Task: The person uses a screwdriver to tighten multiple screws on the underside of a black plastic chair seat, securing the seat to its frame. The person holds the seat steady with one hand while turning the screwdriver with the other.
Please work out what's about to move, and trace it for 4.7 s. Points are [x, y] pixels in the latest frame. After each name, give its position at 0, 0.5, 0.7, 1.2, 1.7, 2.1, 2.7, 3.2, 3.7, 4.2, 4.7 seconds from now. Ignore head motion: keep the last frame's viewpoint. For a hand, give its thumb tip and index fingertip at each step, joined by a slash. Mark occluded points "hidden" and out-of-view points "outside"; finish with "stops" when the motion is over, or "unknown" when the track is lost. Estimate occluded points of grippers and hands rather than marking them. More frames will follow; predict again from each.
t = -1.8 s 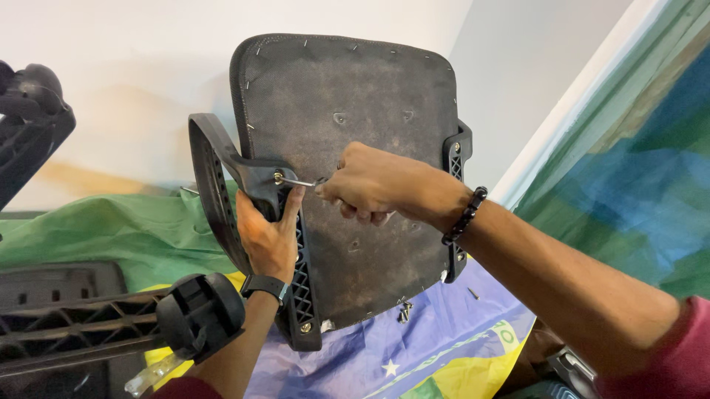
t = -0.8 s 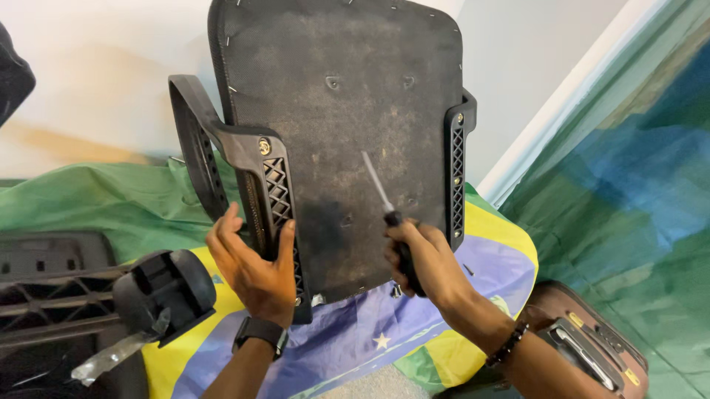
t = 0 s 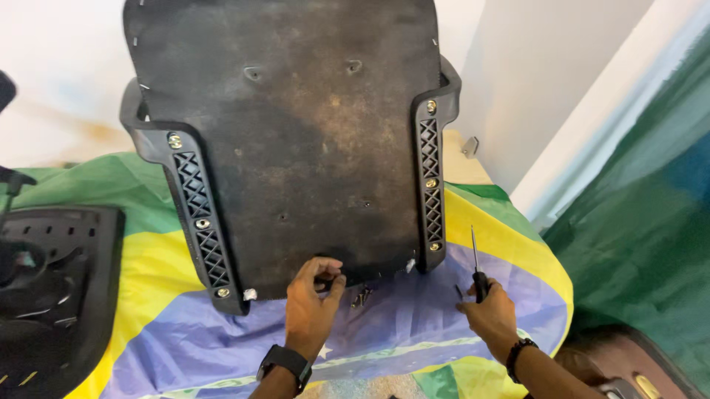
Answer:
black-handled screwdriver: [479, 279] [481, 273] [476, 269] [492, 282] [482, 288] [477, 275] [267, 233] [255, 232] [250, 225] [259, 221] [264, 230]
dark metal screw: [458, 293] [458, 293] [458, 293] [447, 292] [430, 303] [435, 287] [143, 261] [125, 261] [125, 252] [133, 246] [135, 247]
left hand: [341, 277]/[337, 266] [221, 306]/[210, 300] [202, 301]/[188, 296] [204, 266]/[181, 254] [201, 246]/[182, 239] [207, 248]/[183, 235] [206, 248]/[222, 248] [193, 251]/[205, 240] [191, 244]/[197, 235] [198, 247]/[191, 237] [195, 243]/[191, 238]
right hand: [458, 306]/[473, 296] [459, 289]/[472, 287] [456, 290]/[475, 282] [463, 293]/[486, 298] [447, 307]/[470, 298] [447, 284]/[468, 280] [211, 244]/[250, 244] [209, 245]/[239, 242] [200, 240]/[229, 242] [214, 234]/[240, 234] [218, 241]/[237, 250]

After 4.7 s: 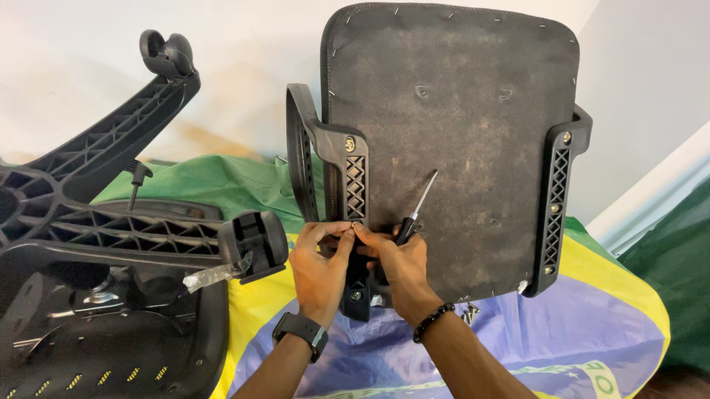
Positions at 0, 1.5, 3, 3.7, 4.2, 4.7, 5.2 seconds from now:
black-handled screwdriver: [407, 226] [385, 247] [391, 256] [392, 248] [371, 235] [361, 240] [353, 236]
left hand: [351, 230]/[345, 225] [363, 236]/[349, 217] [351, 234]/[336, 226] [357, 228]/[365, 231] [355, 223]/[364, 224] [350, 226]/[363, 233] [360, 236]/[345, 206]
right hand: [362, 231]/[374, 242] [390, 246]/[414, 266] [388, 255]/[399, 299] [392, 270]/[409, 270] [368, 263]/[366, 251] [355, 254]/[382, 256] [354, 241]/[377, 252]

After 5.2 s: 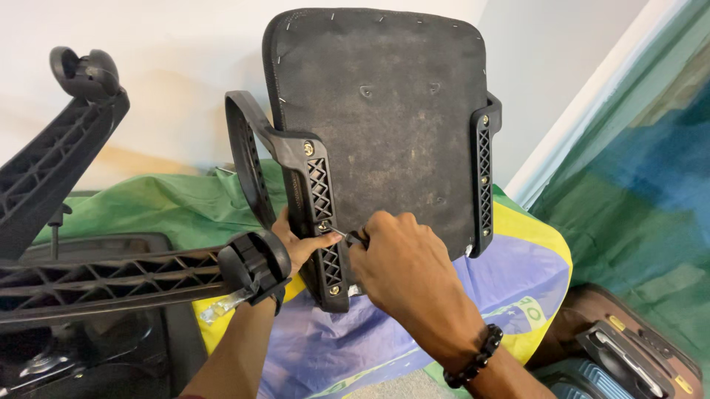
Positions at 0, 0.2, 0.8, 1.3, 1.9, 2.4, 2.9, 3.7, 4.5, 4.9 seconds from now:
black-handled screwdriver: [354, 238] [359, 238] [358, 236] [360, 246] [360, 244] [377, 235] [357, 246] [351, 245] [360, 236] [365, 248]
right hand: [357, 243]/[378, 249] [367, 258]/[384, 269] [365, 245]/[381, 250] [364, 249]/[379, 252] [364, 240]/[368, 268] [372, 243]/[387, 243] [363, 258]/[378, 267] [351, 243]/[353, 271] [360, 234]/[378, 261] [376, 241]/[350, 261]

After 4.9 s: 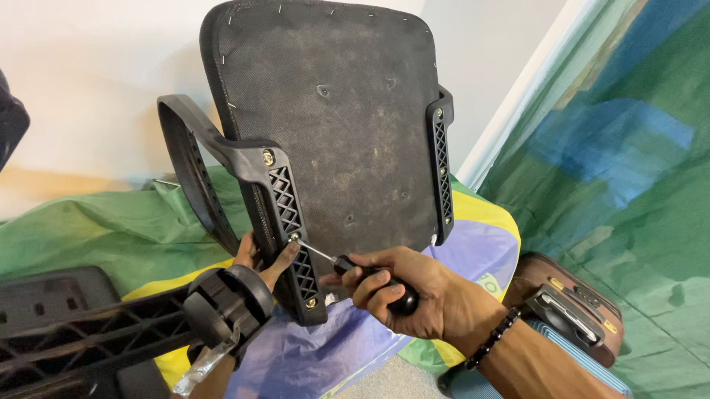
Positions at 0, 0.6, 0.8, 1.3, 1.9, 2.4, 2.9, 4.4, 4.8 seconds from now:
black-handled screwdriver: [346, 265] [338, 261] [335, 266] [340, 266] [329, 259] [335, 258] [335, 269] [387, 266] [392, 249]
dark metal screw: [294, 237] [293, 238] [292, 239] [293, 236] [295, 234] [292, 240] [288, 239] [336, 249] [336, 249]
black wheeled chair base: [44, 355] [44, 355] [44, 355] [44, 355] [44, 355] [44, 355] [44, 355] outside [28, 281]
left hand: [294, 246]/[272, 230] [295, 248]/[271, 233] [296, 251]/[273, 237] [296, 250]/[266, 251] [294, 239]/[303, 242] [294, 249]/[268, 217] [308, 250]/[261, 213] outside [189, 244]/[213, 242]
right hand: [356, 256]/[331, 280] [331, 253]/[349, 264] [346, 262]/[359, 289] [347, 270]/[347, 279] [331, 286]/[351, 281] [338, 258]/[357, 288] [347, 287]/[362, 287] [392, 276]/[398, 269] [402, 255]/[398, 248]

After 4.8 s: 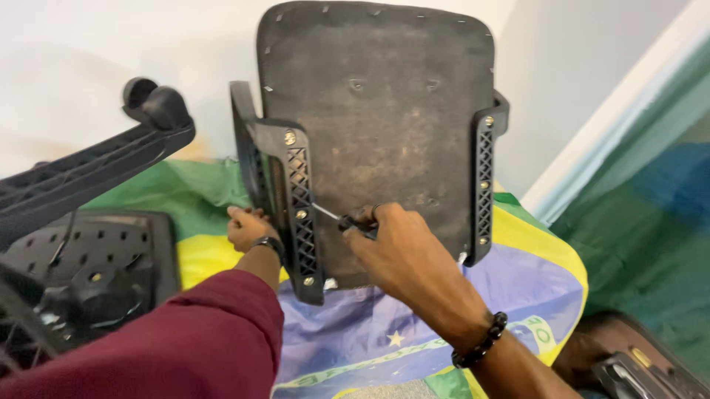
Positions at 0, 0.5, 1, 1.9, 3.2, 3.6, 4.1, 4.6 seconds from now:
black-handled screwdriver: [348, 224] [331, 221] [306, 215] [306, 221] [300, 219] stops
dark metal screw: [301, 214] [296, 200] [271, 197] [266, 201] [261, 199] stops
left hand: [231, 208]/[252, 211] [265, 190]/[290, 201] [266, 200]/[280, 209] [309, 229]/[291, 202] stops
right hand: [349, 228]/[360, 228] [335, 226]/[349, 238] [313, 221]/[332, 238] [315, 230]/[335, 245] [306, 225]/[326, 237] [304, 228]/[324, 247] [306, 222]/[328, 233] [302, 219]/[321, 226]

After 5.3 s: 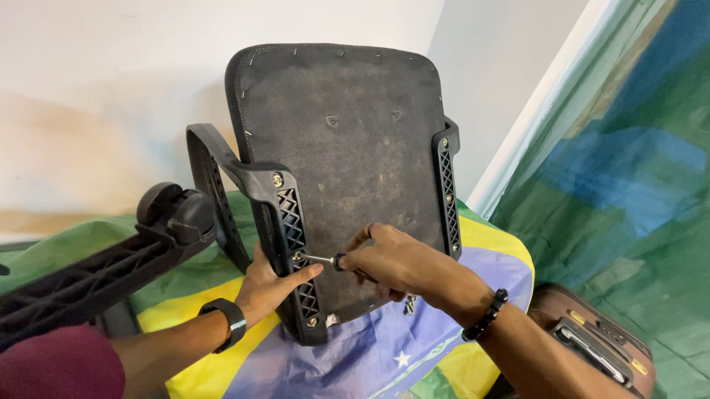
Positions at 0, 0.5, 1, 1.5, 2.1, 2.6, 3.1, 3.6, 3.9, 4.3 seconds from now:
black-handled screwdriver: [342, 262] [336, 264] [339, 274] [327, 271] [325, 265] [323, 267] [330, 275] [336, 275] [326, 272] [330, 276]
right hand: [349, 260]/[357, 262] [341, 264]/[361, 265] [345, 276]/[357, 295] [332, 278]/[354, 292] [329, 269]/[351, 286] [326, 273]/[348, 286] [340, 268]/[337, 282] [341, 283]/[349, 295] [329, 283]/[342, 305] [334, 269]/[330, 276]

